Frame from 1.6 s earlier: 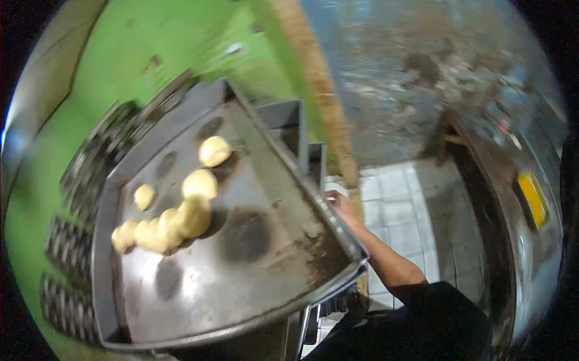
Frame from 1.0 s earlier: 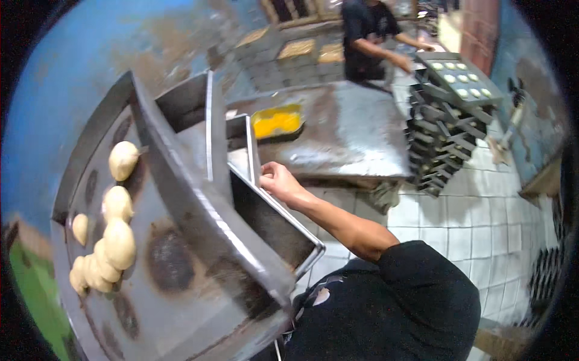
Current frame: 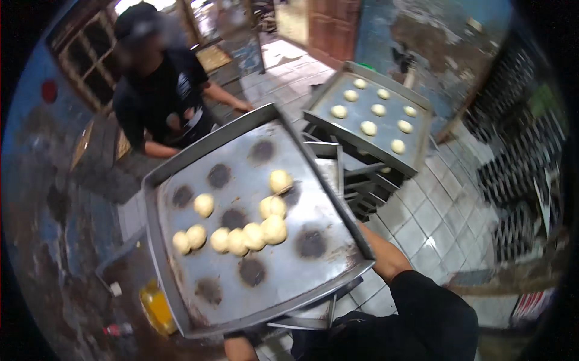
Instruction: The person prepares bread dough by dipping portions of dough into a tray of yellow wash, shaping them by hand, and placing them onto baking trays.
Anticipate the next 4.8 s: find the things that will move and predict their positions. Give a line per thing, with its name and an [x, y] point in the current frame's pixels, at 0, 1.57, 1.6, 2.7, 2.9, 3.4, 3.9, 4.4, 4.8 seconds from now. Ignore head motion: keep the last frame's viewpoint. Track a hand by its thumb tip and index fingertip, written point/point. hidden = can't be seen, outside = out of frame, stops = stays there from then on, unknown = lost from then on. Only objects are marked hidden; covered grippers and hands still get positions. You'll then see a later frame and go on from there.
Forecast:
pale dough ball: [280, 180] [280, 180] [280, 180] [242, 351] outside outside outside outside outside
small metal spoon: hidden hidden hidden outside outside [212, 358] [206, 333] [203, 316] [185, 306]
left hand: [227, 273]/[222, 269] [189, 343]/[175, 330] [193, 339]/[180, 326] outside outside outside outside/[192, 359] outside/[173, 356] outside/[166, 358]
right hand: [319, 198]/[316, 196] [472, 291]/[473, 281] [475, 282]/[475, 267] outside outside outside [172, 349]/[183, 350] [197, 326]/[190, 322] [182, 311]/[176, 310]

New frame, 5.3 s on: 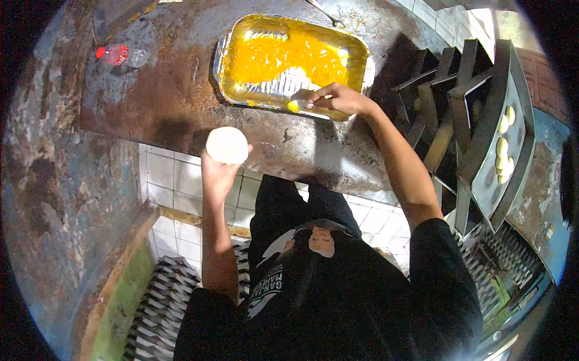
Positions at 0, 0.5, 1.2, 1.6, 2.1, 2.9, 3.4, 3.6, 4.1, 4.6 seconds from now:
pale dough ball: [227, 145] [255, 121] [367, 206] [410, 244] [406, 263] [435, 284] [474, 231] [492, 207] [490, 183] [486, 162]
small metal spoon: [304, 104] [274, 119] [330, 156] [352, 172] stops
left hand: [251, 149]/[238, 141] [276, 128]/[267, 109] [368, 220]/[372, 193] [412, 247]/[413, 224] [413, 274]/[413, 246] [446, 320]/[462, 313] [486, 230]/[503, 225] [495, 219]/[505, 190] [485, 188]/[501, 163] [503, 208]/[510, 200]
right hand: [320, 106]/[310, 103] [310, 143]/[286, 126] [369, 223]/[375, 188] [412, 288]/[460, 239] [427, 293]/[451, 278] [441, 276]/[462, 246] [478, 278]/[495, 255] [492, 233]/[507, 213] [468, 171]/[484, 137] [505, 172]/[505, 160]

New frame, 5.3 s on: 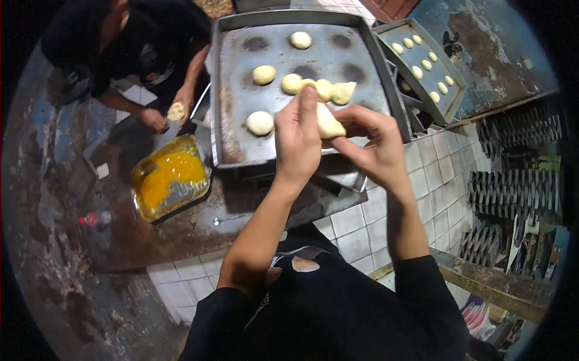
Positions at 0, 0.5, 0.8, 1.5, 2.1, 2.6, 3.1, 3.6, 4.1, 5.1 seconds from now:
pale dough ball: [326, 122] [144, 216] [123, 233] [170, 242] [151, 255] [151, 243] [149, 236] [175, 226] [170, 237] [144, 242]
small metal spoon: [226, 221] [226, 221] [226, 221] [207, 215] [181, 185] [166, 207] [146, 233] [239, 216] [237, 222] [237, 222]
left hand: [306, 87]/[329, 115] [118, 196]/[138, 202] [113, 209]/[122, 201] [170, 242]/[171, 233] [149, 254]/[152, 246] [159, 242]/[152, 240] [158, 234]/[148, 228] [184, 230]/[183, 224] [178, 247]/[181, 228] [153, 234]/[158, 220]
right hand: [334, 142]/[331, 119] [140, 187]/[145, 189] [112, 215]/[121, 219] [222, 215]/[216, 211] [190, 182]/[184, 176] [176, 202]/[176, 203] [171, 231]/[154, 228] [246, 217]/[248, 212] [173, 234]/[173, 225] [155, 256]/[131, 227]

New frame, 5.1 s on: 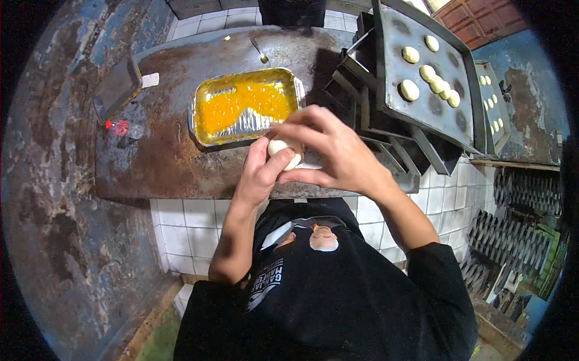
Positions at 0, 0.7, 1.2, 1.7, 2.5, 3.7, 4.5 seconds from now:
pale dough ball: [284, 152] [424, 152] [463, 156] [451, 111] hidden [437, 106] [437, 106]
pale dough ball: [453, 98] [453, 98] [453, 98] [453, 98] [453, 100] [337, 98] [244, 169]
left hand: [289, 147]/[291, 134] [460, 169]/[458, 130] [480, 161]/[475, 126] [451, 125]/[448, 90] [455, 111]/[458, 91] [315, 67]/[319, 87] [252, 173]/[239, 161]
right hand: [289, 175]/[277, 124] [426, 146]/[421, 126] [467, 182]/[466, 168] [460, 123]/[456, 102] [455, 109]/[454, 96] [342, 66]/[337, 72] [318, 183]/[314, 175]

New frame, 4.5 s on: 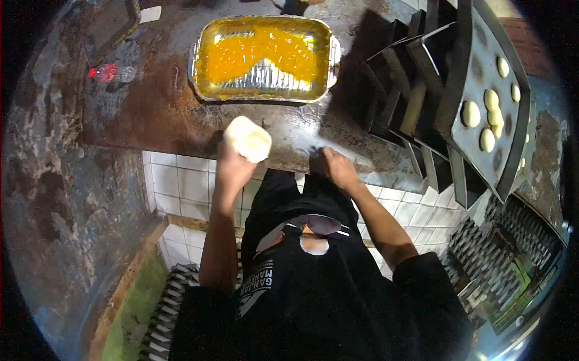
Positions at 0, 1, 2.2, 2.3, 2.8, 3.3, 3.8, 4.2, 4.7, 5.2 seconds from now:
pale dough ball: [248, 140] [199, 148] [301, 157] [305, 155] [300, 166] [291, 155] [377, 170] [497, 223] [518, 216] [509, 170]
small metal spoon: [320, 152] [263, 87] hidden hidden [321, 154] stops
left hand: [257, 147]/[244, 130] [215, 149]/[206, 138] [315, 172]/[313, 141] [310, 176]/[312, 140] [304, 172]/[314, 144] [307, 161]/[302, 140] [383, 179]/[357, 139] [508, 245]/[525, 217] [515, 219]/[532, 194] [502, 174]/[522, 146]
right hand: [328, 161]/[326, 151] [272, 83]/[267, 80] [304, 194]/[304, 134] [313, 183]/[316, 144] [302, 209]/[297, 153] [322, 207]/[331, 138] [400, 178]/[385, 150] [494, 207]/[498, 183] [500, 236]/[506, 218] [506, 176]/[511, 162]

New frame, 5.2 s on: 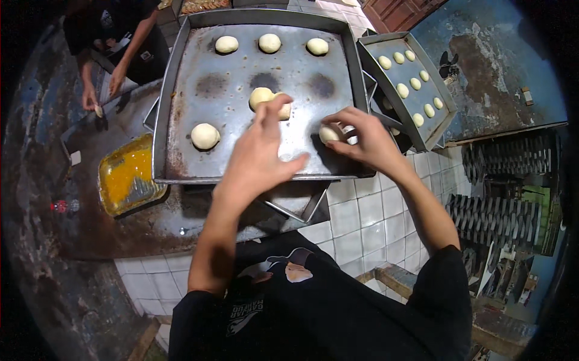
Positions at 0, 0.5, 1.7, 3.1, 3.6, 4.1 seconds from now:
pale dough ball: [282, 109] [277, 106] [107, 198] [117, 252] [115, 258] [116, 236]
small metal spoon: [188, 231] [188, 231] hidden [126, 189] [131, 188] [107, 226]
left hand: [299, 152]/[283, 99] [259, 125]/[260, 98] [67, 196]/[93, 173] [119, 251]/[116, 246] [118, 255]/[115, 250] [119, 233]/[113, 232]
right hand: [334, 145]/[328, 123] [286, 120]/[285, 90] [90, 181]/[96, 181] [140, 190]/[132, 186] [142, 188]/[136, 186] [119, 221]/[115, 219]

